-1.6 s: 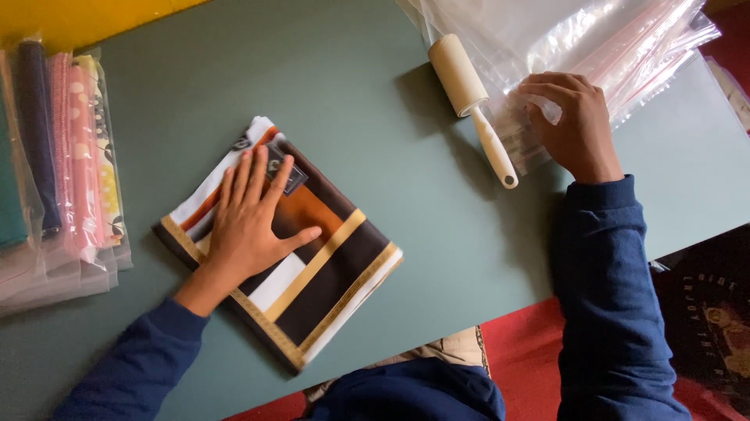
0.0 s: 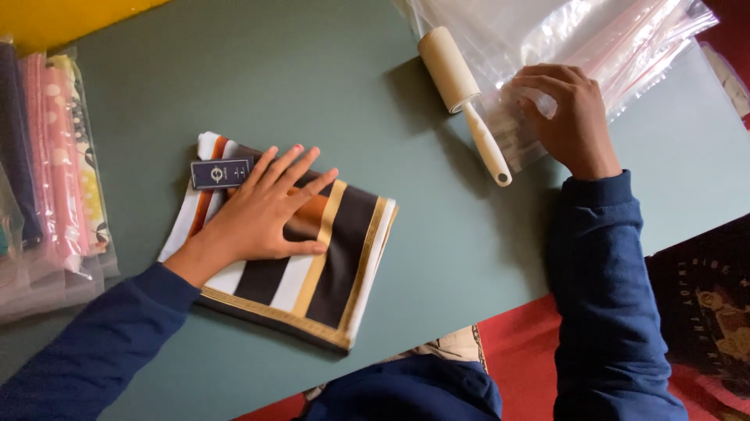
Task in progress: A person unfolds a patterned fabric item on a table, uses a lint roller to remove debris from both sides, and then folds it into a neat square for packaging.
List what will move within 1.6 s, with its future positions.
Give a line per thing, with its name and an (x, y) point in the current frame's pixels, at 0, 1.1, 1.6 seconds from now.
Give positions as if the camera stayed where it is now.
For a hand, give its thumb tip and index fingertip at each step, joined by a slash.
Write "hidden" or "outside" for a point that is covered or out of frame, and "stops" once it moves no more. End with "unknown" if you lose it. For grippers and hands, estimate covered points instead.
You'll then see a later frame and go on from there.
folded patterned fabric with tag: (281, 242) (255, 222) (253, 257)
left hand: (326, 254)/(340, 176) (199, 196)/(184, 217) (200, 250)/(163, 214)

